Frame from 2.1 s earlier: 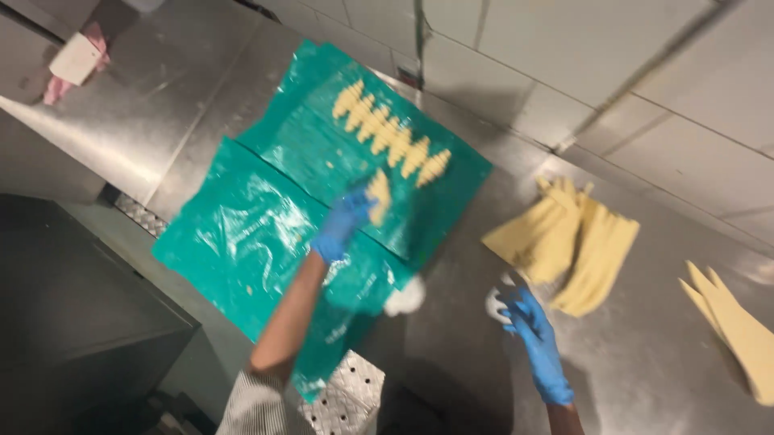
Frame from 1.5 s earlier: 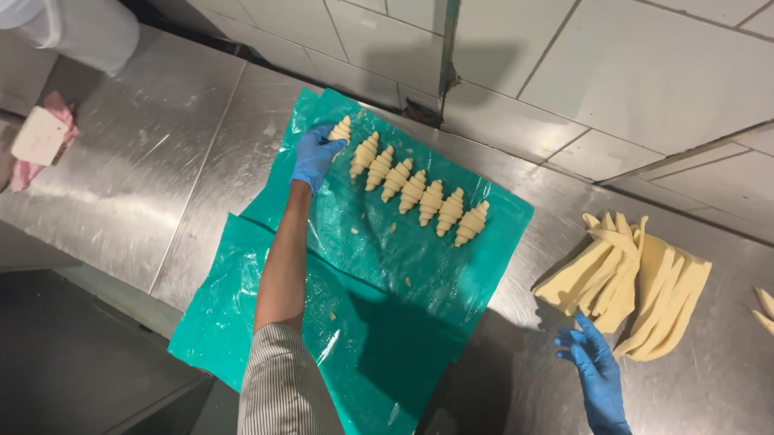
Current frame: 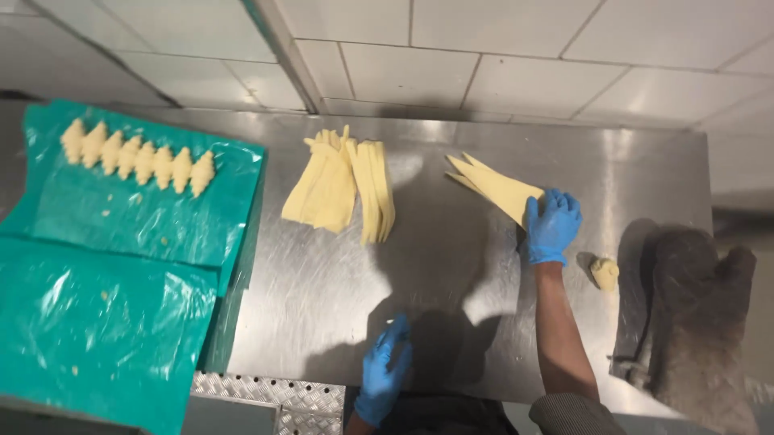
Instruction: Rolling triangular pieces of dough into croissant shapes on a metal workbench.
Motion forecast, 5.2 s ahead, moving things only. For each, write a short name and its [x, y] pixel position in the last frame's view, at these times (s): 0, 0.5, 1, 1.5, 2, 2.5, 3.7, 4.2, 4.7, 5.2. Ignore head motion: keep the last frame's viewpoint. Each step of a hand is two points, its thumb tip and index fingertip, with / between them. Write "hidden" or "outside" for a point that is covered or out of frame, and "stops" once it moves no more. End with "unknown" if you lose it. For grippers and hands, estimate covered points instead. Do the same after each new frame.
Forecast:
croissant dough piece: [508, 193] [513, 190] [516, 189] [526, 188] [493, 219] [473, 290] [442, 301] [449, 295] [419, 298] [435, 301]
croissant dough piece: hidden hidden hidden hidden [494, 224] [476, 288] [473, 296] [645, 208] [547, 200] [547, 200]
left hand: [406, 347]/[400, 319] [443, 339]/[439, 314] [504, 297]/[501, 275] [554, 248]/[532, 214] [498, 255]/[483, 217] [471, 307]/[469, 283] [424, 304]/[437, 294] [397, 311]/[409, 294] [425, 313]/[394, 289] [434, 327]/[419, 309]
right hand: [531, 201]/[546, 191] [541, 197]/[548, 191] [537, 230]/[540, 186] [555, 195]/[550, 188] [507, 244]/[504, 226] [485, 302]/[478, 294] [494, 299]/[485, 292] [671, 194]/[666, 187] [495, 291]/[489, 296] [447, 277]/[431, 270]

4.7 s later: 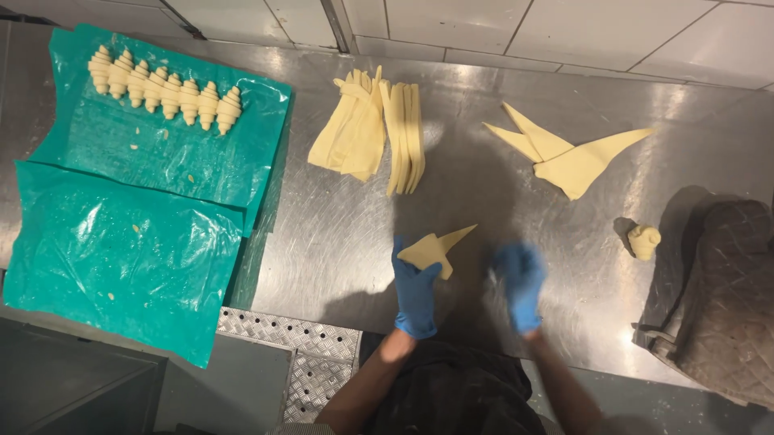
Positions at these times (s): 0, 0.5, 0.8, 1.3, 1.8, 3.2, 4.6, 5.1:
croissant dough piece: [429, 251] [445, 256] [455, 254] [461, 244] [458, 268] [446, 238] stops
left hand: [435, 265]/[404, 240] [442, 281]/[428, 262] [453, 286]/[427, 266] [454, 308]/[409, 270] [453, 306]/[460, 298] [471, 330]/[456, 281] [439, 313]/[416, 264] [457, 317]/[423, 273]
right hand: [510, 249]/[503, 254] [461, 231]/[445, 223] [469, 221]/[454, 215] [465, 219]/[451, 212] [459, 228]/[446, 221] [447, 158]/[435, 162] [465, 301]/[470, 271] [448, 306]/[466, 276]

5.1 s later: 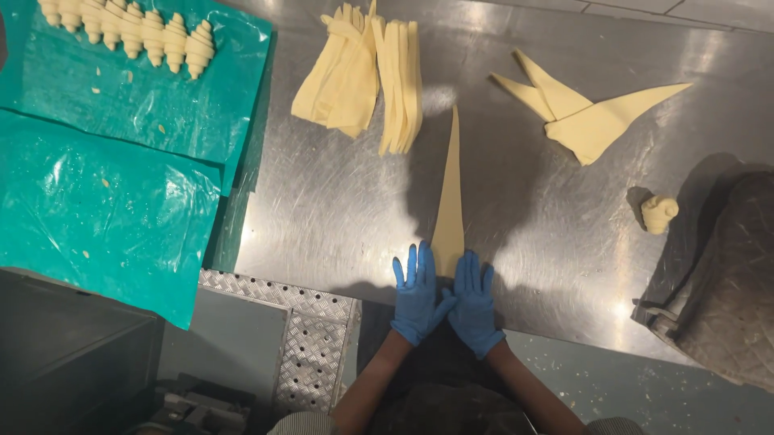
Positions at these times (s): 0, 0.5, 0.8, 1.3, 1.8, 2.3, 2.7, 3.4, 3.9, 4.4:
croissant dough piece: [449, 217] [443, 217] [441, 218] [440, 218] [440, 211] [440, 211] [441, 215] [441, 192] [438, 206] [442, 185]
left hand: [460, 295]/[425, 250] [445, 294]/[419, 251] [436, 322]/[419, 272] [439, 337]/[427, 276] [444, 308]/[433, 245] [445, 312]/[434, 248] [441, 316]/[431, 255] [450, 273]/[439, 216] [430, 234]/[432, 214] [433, 215]/[453, 191]
right hand: [450, 284]/[470, 254] [440, 289]/[460, 262] [437, 308]/[456, 281] [422, 304]/[436, 273] [414, 294]/[437, 254] [428, 282]/[439, 250] [431, 288]/[436, 260] [436, 257]/[440, 227] [440, 237]/[445, 219] [445, 219]/[451, 196]

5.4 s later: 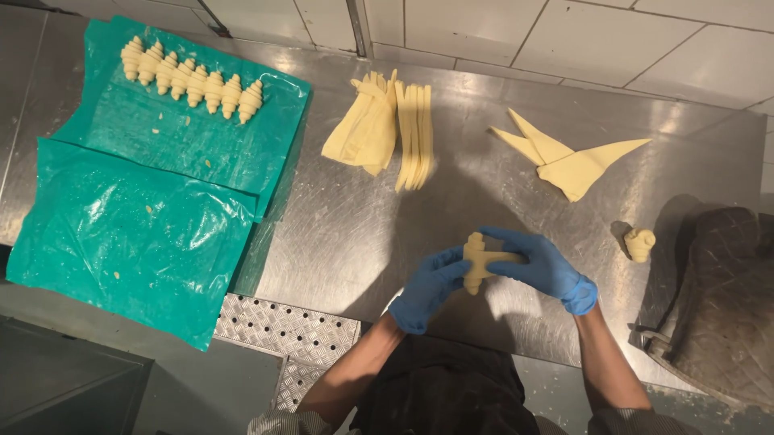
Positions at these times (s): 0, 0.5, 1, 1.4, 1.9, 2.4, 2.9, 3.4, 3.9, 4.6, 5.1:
croissant dough piece: [476, 262] [480, 260] [482, 260] [489, 259] [493, 258] [509, 251] [441, 240] [225, 138] [232, 133] [239, 125] [239, 125]
croissant dough piece: [583, 167] [583, 167] [583, 167] [583, 167] [583, 167] [583, 167] [583, 167] [583, 167] [583, 167] [583, 167] [597, 159]
left hand: [464, 261]/[473, 250] [471, 264]/[481, 251] [476, 265]/[486, 249] [476, 261]/[487, 243] [488, 262]/[497, 244] [501, 259]/[511, 236] [432, 246]/[441, 223] [236, 150]/[219, 133] [241, 141]/[221, 122] [352, 231]/[344, 209] [471, 293]/[469, 267]
right hand: [491, 270]/[485, 230] [499, 267]/[496, 224] [500, 268]/[498, 225] [508, 263]/[506, 224] [515, 257]/[513, 224] [528, 245]/[526, 215] [455, 228]/[458, 192] [384, 219]/[390, 197] [384, 216]/[392, 193] [528, 203]/[568, 177] [595, 163]/[594, 168]

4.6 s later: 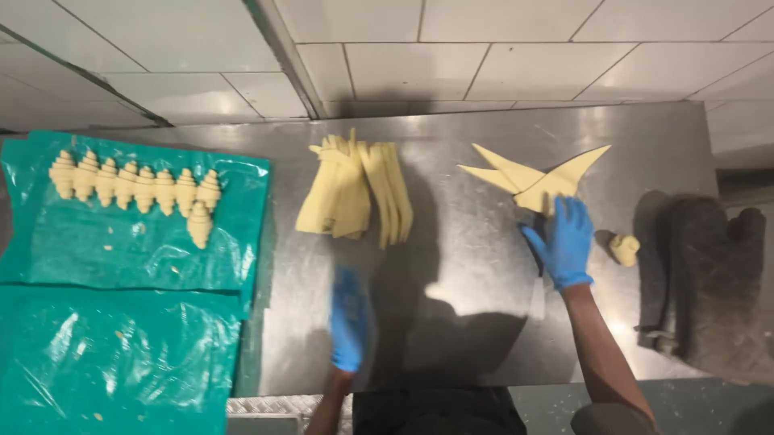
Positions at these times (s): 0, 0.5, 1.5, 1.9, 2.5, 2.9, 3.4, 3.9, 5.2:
croissant dough piece: [556, 184] [571, 166] [507, 328] [496, 319] [475, 304] [457, 291] [452, 279] [454, 265] [451, 277]
left hand: [360, 297]/[346, 276] [498, 333]/[489, 309] [512, 343]/[507, 331] [487, 346]/[493, 332] [462, 336]/[471, 327] [433, 338]/[434, 330] [487, 356]/[467, 309] [488, 355]/[468, 307] [460, 377]/[440, 320]
right hand: [524, 227]/[556, 197] [572, 174]/[571, 177] [510, 300]/[485, 313] [500, 291]/[484, 284] [481, 266]/[468, 258] [460, 252]/[448, 245] [454, 227]/[443, 226] [452, 161]/[441, 166] [471, 366]/[472, 332]

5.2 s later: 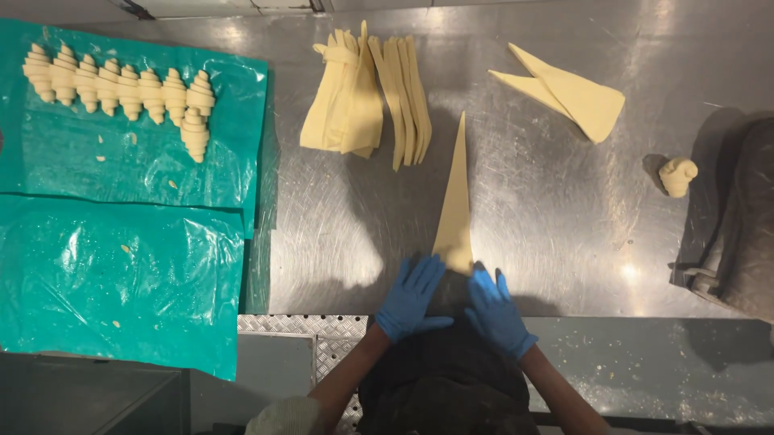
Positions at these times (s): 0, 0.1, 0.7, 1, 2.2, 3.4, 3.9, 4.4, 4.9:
croissant dough piece: [455, 220] [454, 219] [458, 206] [456, 212] [457, 199] [457, 190] [472, 222] [502, 244] [524, 251]
left hand: [452, 321]/[437, 264] [450, 325]/[440, 269] [464, 308]/[446, 251] [460, 320]/[450, 261] [465, 286]/[447, 231] [456, 241]/[454, 207] [466, 228]/[468, 206] [496, 256]/[499, 228] [506, 254]/[513, 232]
right hand: [465, 311]/[470, 278] [459, 316]/[463, 284] [448, 291]/[464, 251] [455, 296]/[458, 262] [457, 267]/[455, 240] [456, 236]/[462, 217] [473, 234]/[474, 182] [509, 263]/[502, 203] [545, 266]/[537, 217]

